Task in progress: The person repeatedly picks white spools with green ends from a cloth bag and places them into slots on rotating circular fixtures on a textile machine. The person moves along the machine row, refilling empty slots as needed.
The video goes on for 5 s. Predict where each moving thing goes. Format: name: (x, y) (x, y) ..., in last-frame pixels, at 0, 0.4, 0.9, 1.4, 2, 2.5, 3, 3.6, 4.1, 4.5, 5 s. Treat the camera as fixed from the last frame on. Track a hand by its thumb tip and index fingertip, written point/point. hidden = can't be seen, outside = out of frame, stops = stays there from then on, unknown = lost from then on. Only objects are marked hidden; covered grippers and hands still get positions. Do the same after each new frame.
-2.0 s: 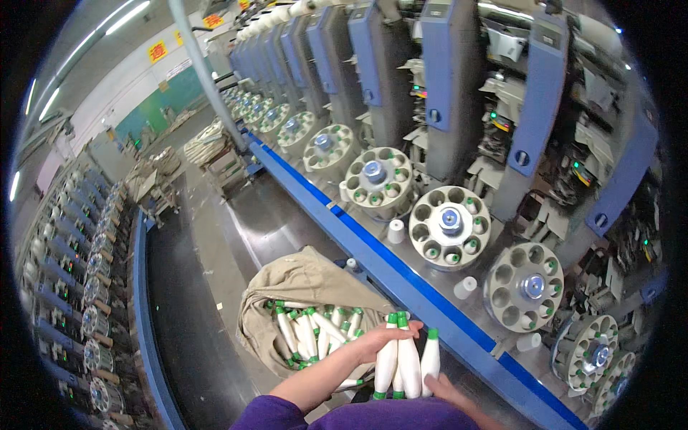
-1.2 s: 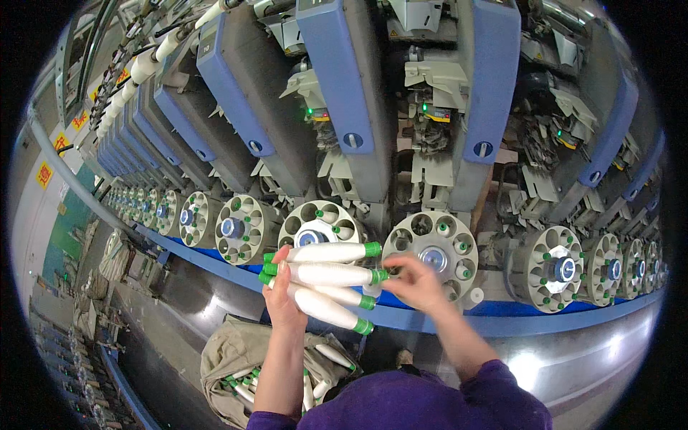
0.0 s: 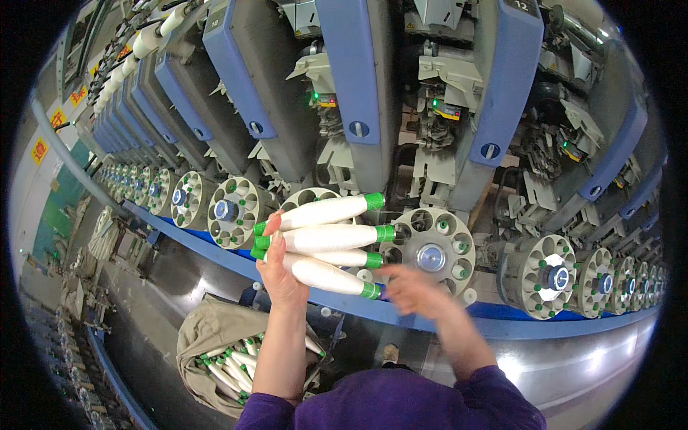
bunch of white spools with green ends: (325, 243) (318, 254) (322, 263) (339, 267) (381, 256) (396, 259) (396, 259) hidden hidden hidden hidden
bunch of white spools with green ends: hidden hidden hidden hidden hidden hidden hidden (242, 375) (229, 394) (223, 396) (221, 383)
pair of white spools with green ends: hidden hidden hidden hidden hidden hidden hidden (305, 370) (296, 377) (307, 388) (280, 364)
left hand: (276, 237)/(277, 217) (273, 250)/(272, 234) (264, 259)/(275, 239) (281, 259)/(292, 241) (378, 241)/(368, 229) (444, 253)/(445, 276) (384, 294)/(381, 281) (251, 378)/(242, 377) (224, 381)/(224, 382) (227, 395)/(223, 396) (232, 389)/(225, 384)
right hand: (401, 279)/(385, 278) (362, 292)/(362, 288) (554, 234)/(547, 225) (517, 221)/(507, 220) (462, 265)/(456, 273) (454, 223)/(449, 231) (452, 272)/(454, 262) (372, 264)/(367, 250) (279, 368)/(269, 353) (304, 387)/(297, 374) (283, 371)/(283, 354)

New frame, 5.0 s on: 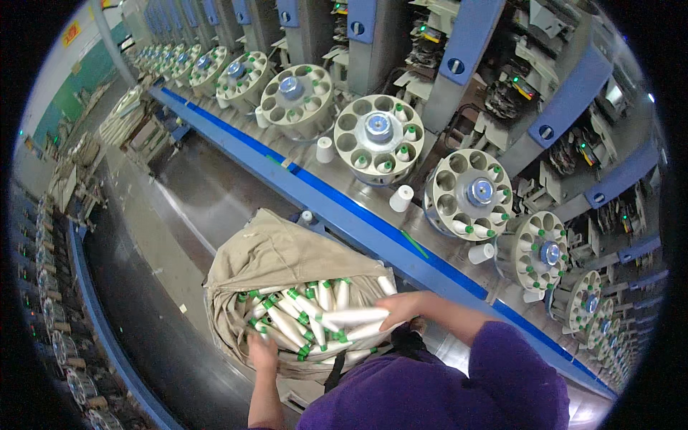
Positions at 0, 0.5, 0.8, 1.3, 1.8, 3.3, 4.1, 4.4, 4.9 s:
bunch of white spools with green ends: (258, 331) (263, 300) (378, 300) (448, 170) (433, 148) (436, 170) (420, 187) (418, 188) (462, 192)
pair of white spools with green ends: (357, 322) (403, 259) (390, 287) hidden hidden hidden hidden hidden hidden
beige cloth bag of spools: (299, 299) (248, 255) stops
left hand: (272, 341)/(262, 334) (272, 302)/(267, 295) (368, 270)/(378, 264) (432, 124)/(433, 112) (421, 108)/(413, 98) (439, 157)/(432, 141) (395, 136)/(402, 136) (394, 145)/(399, 145) (474, 193)/(470, 190)
right hand: (384, 334)/(377, 312) (406, 287)/(400, 281) (385, 310)/(383, 279) (502, 238)/(496, 255) (464, 180)/(455, 173) (508, 210)/(501, 215) (514, 184)/(505, 185) (498, 206)/(494, 211) (498, 218)/(496, 224)

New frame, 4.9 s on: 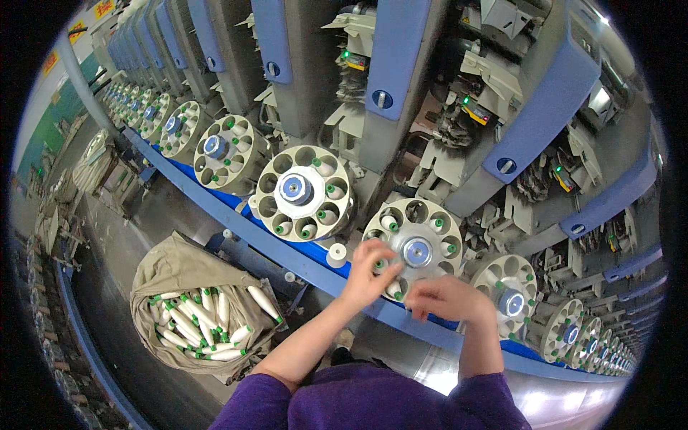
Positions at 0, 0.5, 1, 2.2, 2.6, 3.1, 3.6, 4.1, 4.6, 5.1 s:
bunch of white spools with green ends: (382, 258) (369, 269) stops
white spool with green ends: (313, 322) (313, 322) (313, 322) (354, 307) (429, 210) hidden hidden hidden hidden hidden
bunch of white spools with green ends: hidden hidden hidden hidden hidden (188, 326) (187, 324) (181, 325) (187, 314) (192, 290)
white spool with green ends: hidden hidden (240, 332) (240, 332) (240, 332) (240, 332) (240, 333) (243, 338) (271, 307) (220, 285)
left hand: (395, 261)/(391, 256) (387, 239)/(387, 227) (301, 390)/(298, 386) (297, 404)/(293, 395) (273, 394)/(271, 389) (222, 361)/(220, 361) (205, 339)/(208, 332) (206, 334)/(211, 329) (200, 335)/(209, 326) (191, 264)/(206, 259)
right hand: (415, 299)/(417, 303) (428, 247)/(427, 249) (338, 320)/(335, 316) (357, 321)/(348, 308) (409, 208)/(424, 203) (496, 252)/(488, 259) (247, 335)/(246, 327) (248, 348)/(250, 334) (261, 308)/(265, 309) (215, 279)/(215, 286)

